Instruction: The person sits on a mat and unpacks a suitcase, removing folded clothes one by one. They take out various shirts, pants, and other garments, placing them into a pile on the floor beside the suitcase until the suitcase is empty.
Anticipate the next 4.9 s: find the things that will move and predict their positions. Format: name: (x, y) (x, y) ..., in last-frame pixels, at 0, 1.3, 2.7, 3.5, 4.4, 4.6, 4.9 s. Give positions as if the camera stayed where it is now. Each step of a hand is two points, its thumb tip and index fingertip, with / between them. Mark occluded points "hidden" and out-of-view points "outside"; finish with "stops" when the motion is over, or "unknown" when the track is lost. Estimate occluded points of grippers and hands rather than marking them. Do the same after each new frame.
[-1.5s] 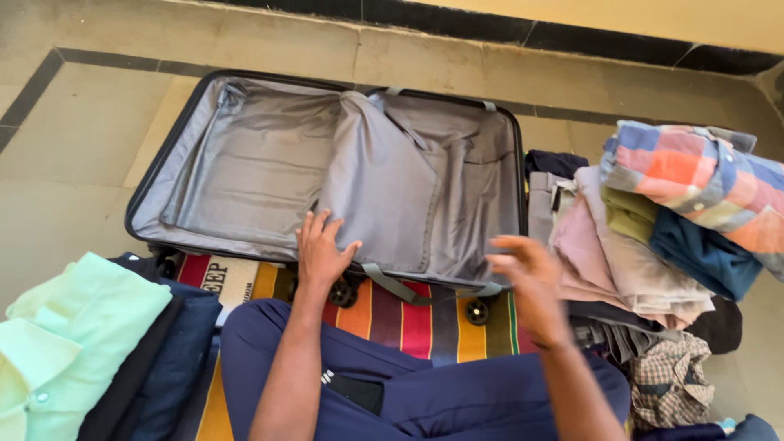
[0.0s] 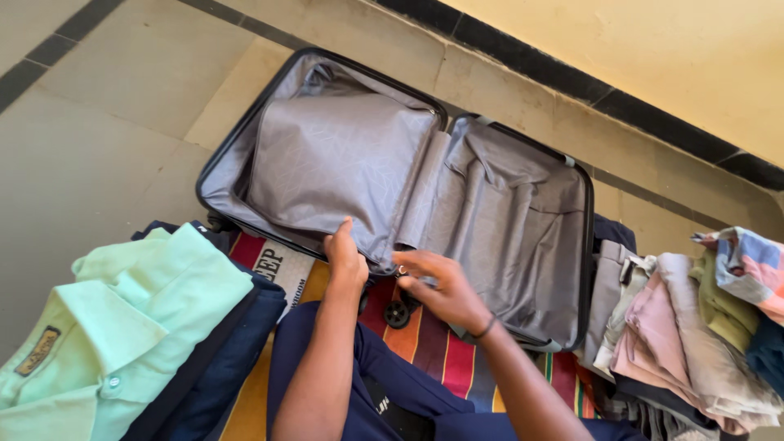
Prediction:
grey suitcase divider flap: (337, 165) (359, 167) stops
grey suitcase lining: (508, 233) (480, 213) (479, 217) (478, 218) (470, 216) (473, 216) (477, 219)
left hand: (347, 219)/(345, 217) (451, 287)/(450, 271) (466, 259)/(455, 260) (479, 252)/(468, 254) (474, 253)/(459, 254) (473, 250)/(461, 254) (482, 247)/(469, 252)
right hand: (404, 280)/(396, 255) (527, 308)/(526, 298) (530, 326)/(526, 318) (530, 303)/(543, 297) (540, 275)/(542, 272) (558, 274)/(558, 269) (562, 276)/(562, 271)

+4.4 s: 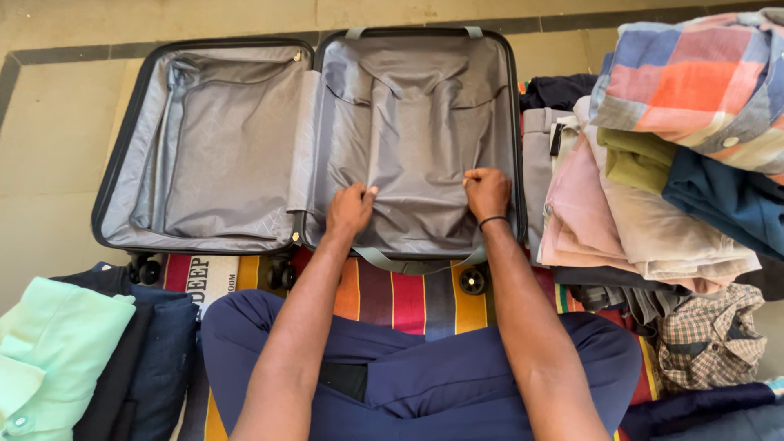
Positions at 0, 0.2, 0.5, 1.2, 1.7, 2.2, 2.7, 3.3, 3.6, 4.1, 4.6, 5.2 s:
grey suitcase lining: (414, 145) (414, 143) (417, 145) (417, 144) (418, 144) (416, 144) (417, 145) (421, 140) (420, 135) (431, 147) (430, 157) (430, 154)
left hand: (374, 189)/(364, 195) (370, 186)/(364, 194) (368, 180)/(362, 190) (379, 192)/(369, 203) (359, 202)/(339, 193) (346, 209)/(325, 188) (344, 193)/(336, 182) (380, 194)/(383, 176) (383, 197)/(358, 184) (388, 137)/(376, 127) (360, 76)/(360, 71) (355, 67)/(358, 67)
right hand: (464, 179)/(468, 174) (471, 172)/(470, 166) (474, 171)/(473, 166) (476, 173)/(474, 167) (453, 191)/(460, 176) (448, 211)/(467, 165) (472, 199)/(483, 168) (448, 202)/(453, 168) (442, 207)/(450, 170) (452, 196)/(461, 162) (459, 186)/(466, 156) (459, 190)/(466, 159)

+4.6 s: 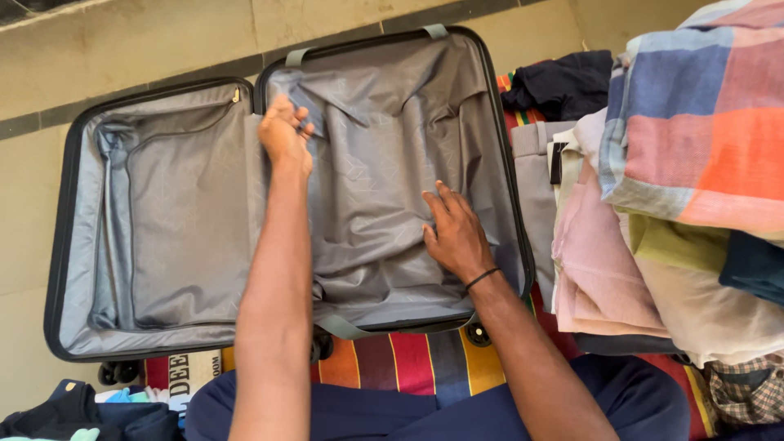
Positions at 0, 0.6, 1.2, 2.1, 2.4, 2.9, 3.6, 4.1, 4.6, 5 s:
grey suitcase lining: (392, 181) (388, 179) (379, 172) (386, 166) (389, 174) (392, 164) stops
left hand: (285, 105)/(286, 97) (271, 105)/(277, 100) (357, 220)/(335, 210) (340, 299)/(328, 286) (301, 295)/(301, 288) (191, 344)/(184, 310) (262, 309)/(225, 271) (279, 297)/(248, 265) (229, 291)/(206, 293) (232, 277)/(215, 274)
right hand: (426, 227)/(426, 192) (428, 230)/(429, 193) (442, 228)/(444, 189) (430, 283)/(440, 260) (406, 295)/(405, 264) (410, 285)/(410, 262) (408, 280)/(408, 261) (408, 280)/(409, 261) (409, 277)/(411, 258) (420, 272)/(418, 260)

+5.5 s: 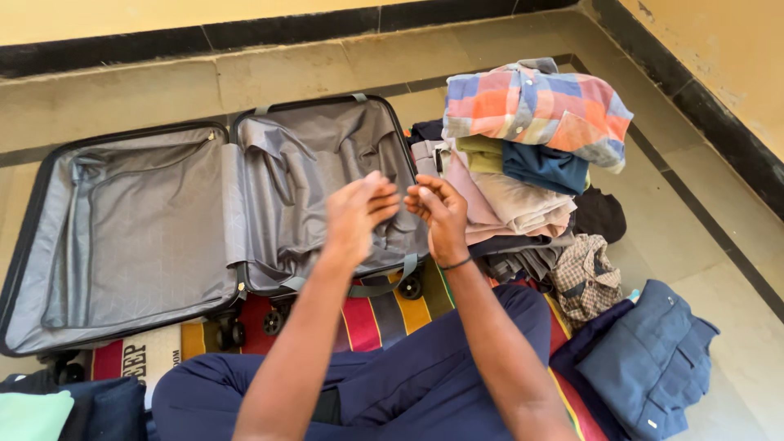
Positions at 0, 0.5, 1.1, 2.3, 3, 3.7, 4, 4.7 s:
orange and blue plaid shirt: (537, 113) (537, 113) (563, 104) (568, 85) (566, 100) (559, 87) (516, 18) (320, 237)
folded teal garment: (545, 167) (545, 167) (545, 167) (564, 167) (609, 157) (584, 169) (570, 137) (566, 130)
left hand: (373, 179)/(384, 184) (491, 108)/(494, 120) (525, 93)/(519, 107) (516, 71)/(531, 61) (522, 90)/(531, 84) (527, 57)/(544, 51) outside (279, 239)/(289, 220)
right hand: (423, 193)/(418, 186) (428, 224)/(422, 221) (421, 228)/(412, 224) (473, 209)/(442, 197) (556, 186)/(565, 165) (525, 170)/(556, 131) (526, 173)/(558, 133) (534, 173)/(555, 112)

